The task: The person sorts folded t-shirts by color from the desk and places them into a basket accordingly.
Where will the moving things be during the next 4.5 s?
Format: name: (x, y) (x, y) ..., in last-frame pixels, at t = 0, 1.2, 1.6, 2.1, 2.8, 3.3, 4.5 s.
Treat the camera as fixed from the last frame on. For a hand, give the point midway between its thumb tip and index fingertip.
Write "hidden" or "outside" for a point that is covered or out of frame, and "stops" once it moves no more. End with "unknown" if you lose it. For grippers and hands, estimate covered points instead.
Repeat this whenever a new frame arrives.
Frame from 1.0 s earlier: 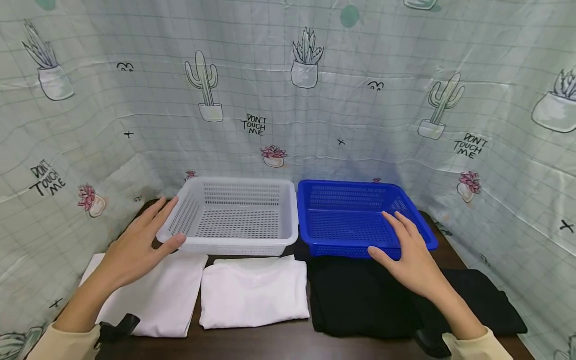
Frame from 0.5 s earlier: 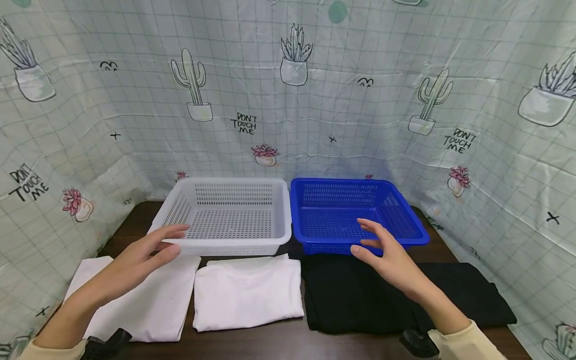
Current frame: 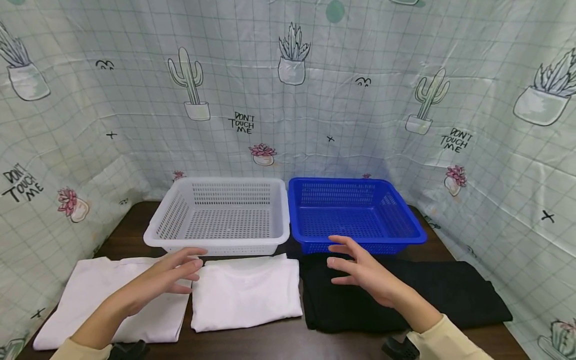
folded white t-shirt: (247, 292) (247, 292) (247, 292) (248, 289) (248, 290) (249, 290) (231, 256)
left hand: (208, 256) (206, 265) (213, 266) (222, 266) (227, 268) (229, 274) (200, 241)
right hand: (330, 245) (301, 265) (295, 266) (287, 267) (280, 272) (279, 274) (270, 240)

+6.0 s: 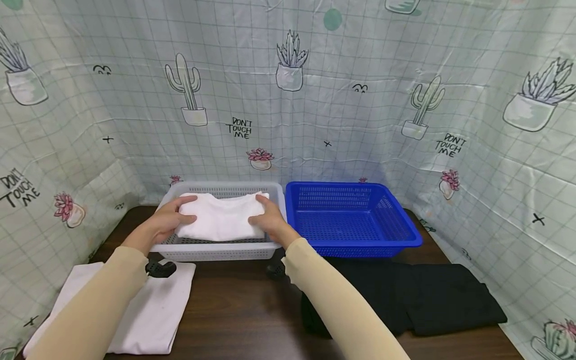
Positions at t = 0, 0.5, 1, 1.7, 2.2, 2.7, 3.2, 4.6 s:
left hand: (202, 206) (203, 207) (204, 211) (203, 221) (205, 219) (196, 209) (167, 212) (107, 277)
right hand: (257, 206) (255, 209) (254, 212) (257, 219) (251, 218) (256, 206) (266, 215) (242, 271)

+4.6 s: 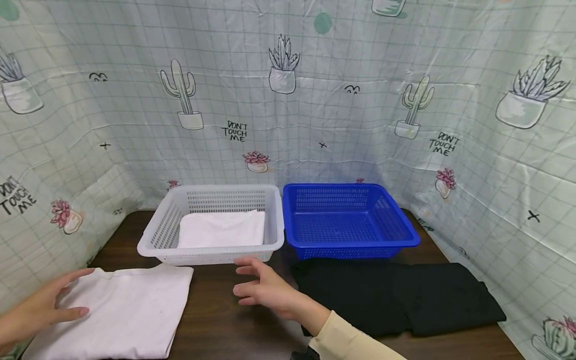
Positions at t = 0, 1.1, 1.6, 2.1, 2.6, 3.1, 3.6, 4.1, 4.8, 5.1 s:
folded white t-shirt: (121, 312) (139, 312) (153, 313) (157, 311) (165, 308) (173, 310) (177, 308) (171, 297) (203, 226) (212, 213)
left hand: (104, 281) (112, 291) unknown
right hand: (237, 273) (214, 285) (210, 286) (207, 289) (208, 286) (207, 289) (216, 286) (220, 269) (248, 207) (253, 196)

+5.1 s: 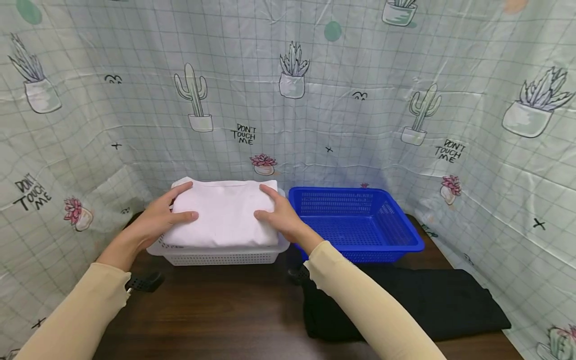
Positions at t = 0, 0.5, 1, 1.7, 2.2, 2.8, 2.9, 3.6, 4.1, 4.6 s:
folded white t-shirt: (222, 214) (225, 215) (226, 220) (226, 223) stops
left hand: (199, 197) (203, 201) (205, 206) (206, 213) (206, 219) (206, 226) (206, 226) (218, 211) (262, 246) (296, 274)
right hand: (260, 199) (260, 204) (259, 209) (259, 215) (258, 220) (257, 224) (257, 222) (296, 215) (365, 246) (406, 271)

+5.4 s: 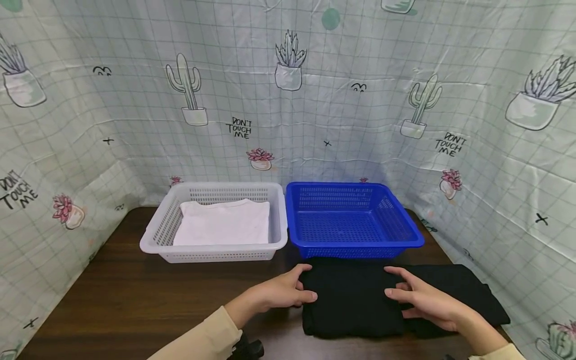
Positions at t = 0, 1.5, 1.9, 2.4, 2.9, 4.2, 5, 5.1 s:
folded black t-shirt: (353, 297) (352, 295) (369, 274) (365, 219) (354, 215) (349, 222) stops
left hand: (316, 278) (330, 277) (343, 254) (342, 207) (334, 203) (330, 217) (328, 222) (328, 223)
right hand: (387, 275) (373, 271) (392, 249) (385, 204) (372, 201) (364, 214) (364, 218) (364, 219)

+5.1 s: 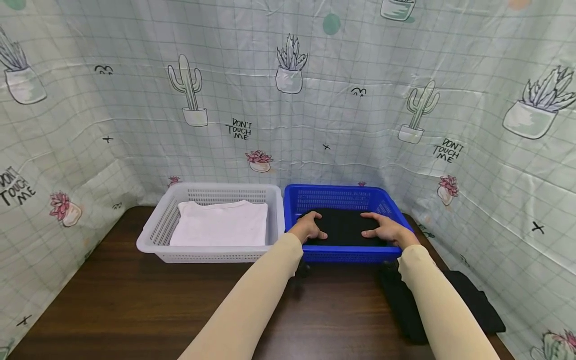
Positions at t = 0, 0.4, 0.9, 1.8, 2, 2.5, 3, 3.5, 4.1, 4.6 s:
folded black t-shirt: (453, 295) (453, 295) (453, 295) (453, 295) (453, 295) (433, 307) (410, 313) (398, 312) (382, 307) (367, 309)
left hand: (326, 226) (327, 226) (329, 222) (363, 261) (370, 276) (379, 293) (379, 291) (375, 287) (368, 287) (368, 283)
right hand: (362, 223) (363, 225) (366, 222) (442, 248) (451, 259) (452, 275) (439, 278) (430, 277) (409, 276) (408, 275)

